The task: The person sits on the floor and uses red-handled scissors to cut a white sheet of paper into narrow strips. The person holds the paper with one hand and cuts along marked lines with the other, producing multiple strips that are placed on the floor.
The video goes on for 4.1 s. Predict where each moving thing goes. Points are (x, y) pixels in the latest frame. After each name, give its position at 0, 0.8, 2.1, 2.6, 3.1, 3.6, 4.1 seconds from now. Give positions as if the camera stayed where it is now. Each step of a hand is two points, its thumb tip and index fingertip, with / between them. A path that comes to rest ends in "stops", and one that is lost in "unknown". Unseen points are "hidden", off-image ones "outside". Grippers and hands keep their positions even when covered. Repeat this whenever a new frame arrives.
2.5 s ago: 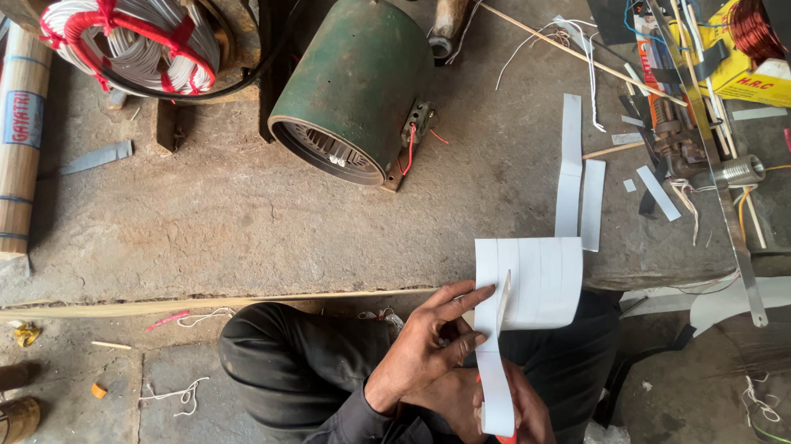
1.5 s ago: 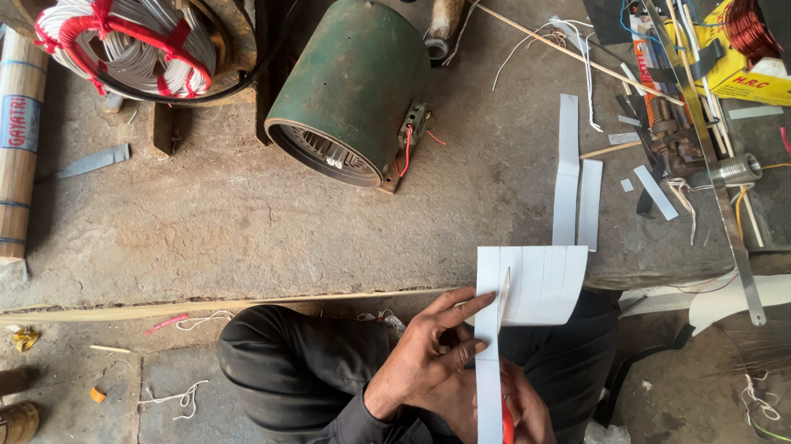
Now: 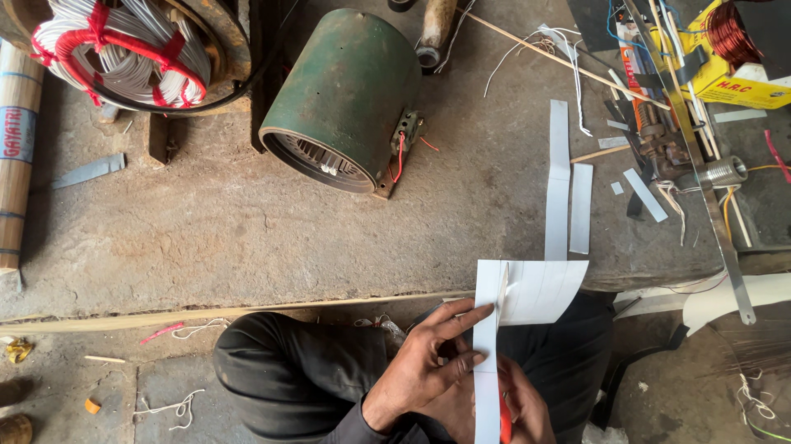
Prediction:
red-handled scissors: (502, 370) (504, 369) (503, 365) (503, 363) (501, 354) (519, 341) (526, 281)
white lined paper sheet: (539, 291) (537, 292) (540, 302) (538, 301) (529, 295) (450, 335) (450, 335)
long white paper strip: (486, 368) (488, 369) (487, 366) (487, 366) (486, 364) (474, 306) (494, 311)
left hand: (479, 363)/(493, 310) (484, 365)/(493, 315) (486, 328)/(492, 284) (484, 332)/(491, 287) (483, 338)/(491, 294) (473, 299)/(471, 248) (475, 271)/(458, 222)
right hand: (485, 400)/(489, 353) (492, 403)/(495, 351) (501, 387)/(490, 349) (495, 395)/(492, 347) (484, 395)/(491, 344) (495, 377)/(515, 324) (492, 313)/(515, 271)

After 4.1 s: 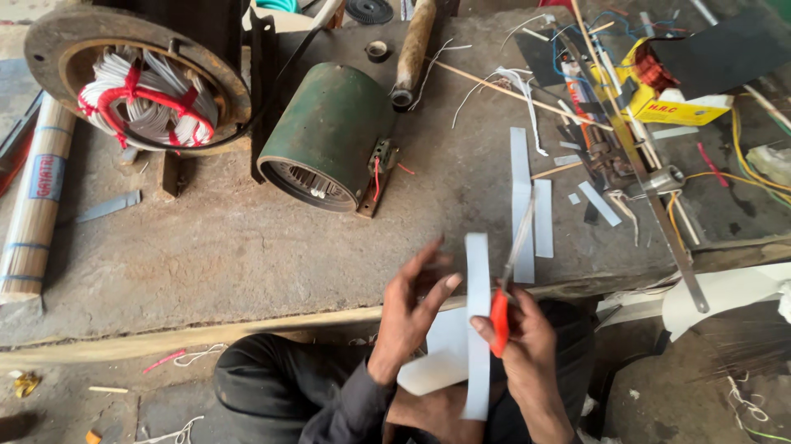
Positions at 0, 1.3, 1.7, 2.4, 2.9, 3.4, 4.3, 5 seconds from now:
red-handled scissors: (504, 294) (534, 306) (530, 355) (499, 423) (478, 428) (471, 413) stops
white lined paper sheet: (440, 353) (417, 317) (458, 284) (454, 295) (453, 275) stops
long white paper strip: (478, 323) hidden hidden hidden hidden (417, 333) stops
left hand: (454, 283)/(438, 241) (345, 300)/(349, 287) (457, 348)/(440, 313) (434, 353)/(443, 349) (431, 339)/(433, 339) (442, 357)/(444, 363) stops
right hand: (475, 324)/(495, 285) (506, 341)/(520, 303) (501, 361)/(518, 345) (480, 414)/(479, 386) (473, 440)/(465, 409) outside/(466, 413) outside/(468, 415) outside/(469, 412)

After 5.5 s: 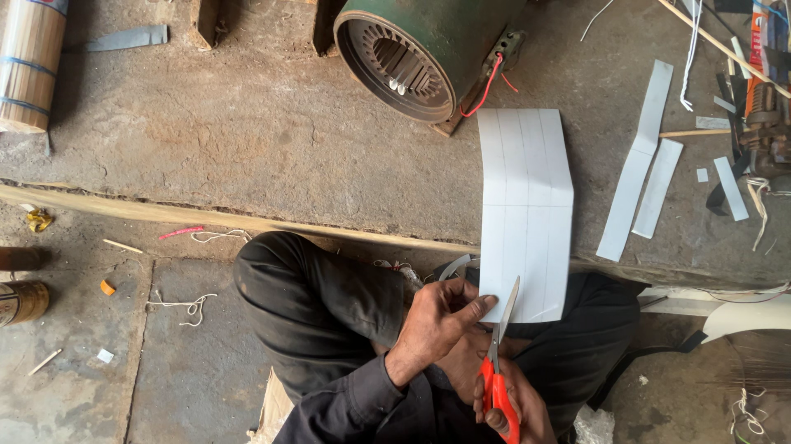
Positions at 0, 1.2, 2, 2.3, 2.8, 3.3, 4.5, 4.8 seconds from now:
red-handled scissors: (493, 358) (495, 364) (495, 368) (498, 365) (497, 364) (493, 366) (499, 373) (499, 373)
white lined paper sheet: (526, 215) (529, 214) (533, 215) (534, 221) (537, 221) (533, 223) (544, 236) (543, 236)
left hand: (490, 303)/(484, 307) (491, 302)/(487, 307) (492, 304)/(487, 310) (493, 312)/(489, 317) (494, 312)/(489, 317) (483, 288)/(481, 270) (495, 326)/(508, 279) (495, 327)/(508, 279)
right hand: (503, 373)/(481, 356) (501, 379)/(485, 361) (483, 407)/(487, 363) (496, 386)/(486, 359) (482, 400)/(487, 358) (476, 410)/(484, 360) (511, 378)/(489, 361) (492, 398)/(490, 361)

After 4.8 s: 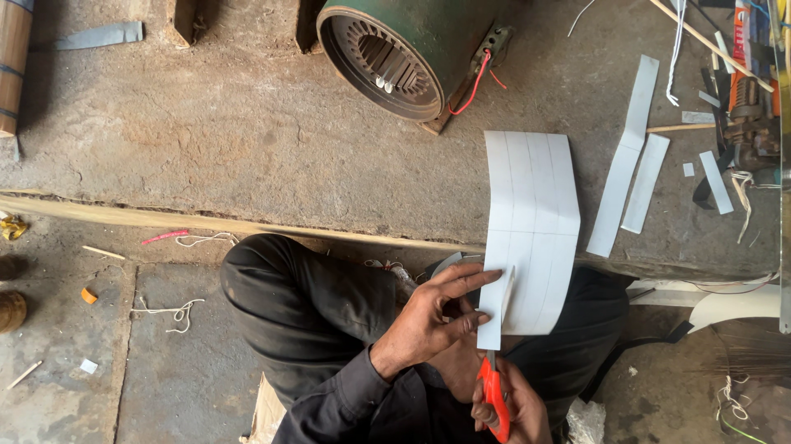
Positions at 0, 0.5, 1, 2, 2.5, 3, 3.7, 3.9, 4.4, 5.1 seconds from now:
red-handled scissors: (491, 368) (494, 373) (497, 375) (501, 380) (500, 383) (508, 380) (506, 379) (505, 378) (505, 392) (508, 392)
white lined paper sheet: (533, 232) (538, 239) (544, 241) (545, 245) (544, 245) (548, 258) (548, 256) (546, 251) (546, 249) (546, 264)
left hand: (487, 324)/(499, 276) (487, 332)/(502, 286) (491, 337)/(506, 291) (491, 345)/(508, 301) (496, 339)/(507, 292) (496, 314)/(511, 258) (498, 314)/(513, 259) (496, 316)/(513, 261) (495, 320)/(510, 263) (492, 330)/(512, 275)
right hand: (484, 393)/(482, 356) (499, 377)/(485, 358) (497, 385)/(487, 350) (491, 394)/(487, 348) (485, 384)/(489, 348) (496, 402)/(485, 352) (489, 383)/(487, 345) (486, 383)/(490, 344) (503, 361)/(485, 352) (517, 353)/(488, 348)

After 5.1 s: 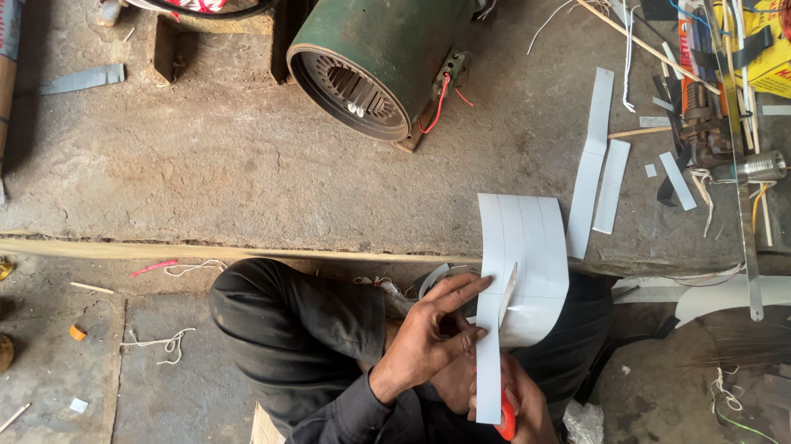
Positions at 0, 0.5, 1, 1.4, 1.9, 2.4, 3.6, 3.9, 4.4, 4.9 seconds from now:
white lined paper sheet: (524, 270) (527, 268) (528, 265) (528, 261) (537, 264) (530, 271) (533, 265) (539, 265) (542, 272) (535, 271)
left hand: (478, 339)/(492, 283) (478, 343)/(492, 287) (478, 345)/(494, 289) (483, 346)/(494, 289) (487, 316)/(498, 269) (490, 326)/(498, 275) (491, 332)/(499, 281) (492, 339)/(499, 287) (493, 315)/(504, 267) (490, 321)/(501, 269)
right hand: (512, 361)/(483, 358) (500, 386)/(484, 358) (504, 367)/(475, 352) (507, 355)/(483, 359) (498, 381)/(486, 356) (505, 375)/(486, 360) (489, 382)/(487, 348) (495, 374)/(486, 343) (501, 369)/(484, 353) (506, 366)/(485, 350)

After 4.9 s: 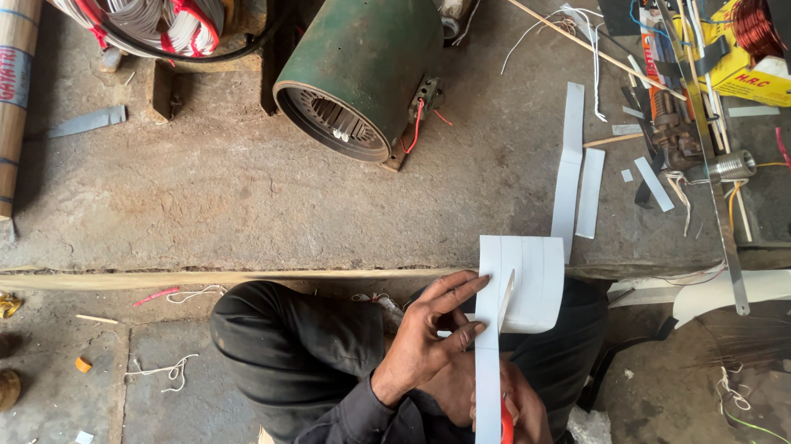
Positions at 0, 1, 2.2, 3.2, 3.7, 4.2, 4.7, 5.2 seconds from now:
red-handled scissors: (504, 403) (505, 404) (508, 395) (511, 384) (512, 383) (508, 384) (509, 380) (506, 372)
white lined paper sheet: (523, 284) (533, 288) (538, 293) (543, 299) (543, 298) (540, 309) (541, 309) (534, 304)
left hand: (482, 334)/(490, 283) (483, 347)/(495, 294) (486, 353)/(497, 302) (486, 363)/(502, 312) (496, 352)/(499, 302) (500, 336)/(505, 288) (500, 340)/(505, 291) (498, 344)/(504, 295)
right hand: (506, 381)/(485, 365) (510, 377)/(488, 359) (510, 365)/(491, 354) (498, 374)/(492, 342) (500, 366)/(493, 339) (493, 368)/(490, 338) (496, 364)/(491, 337) (504, 358)/(493, 336)

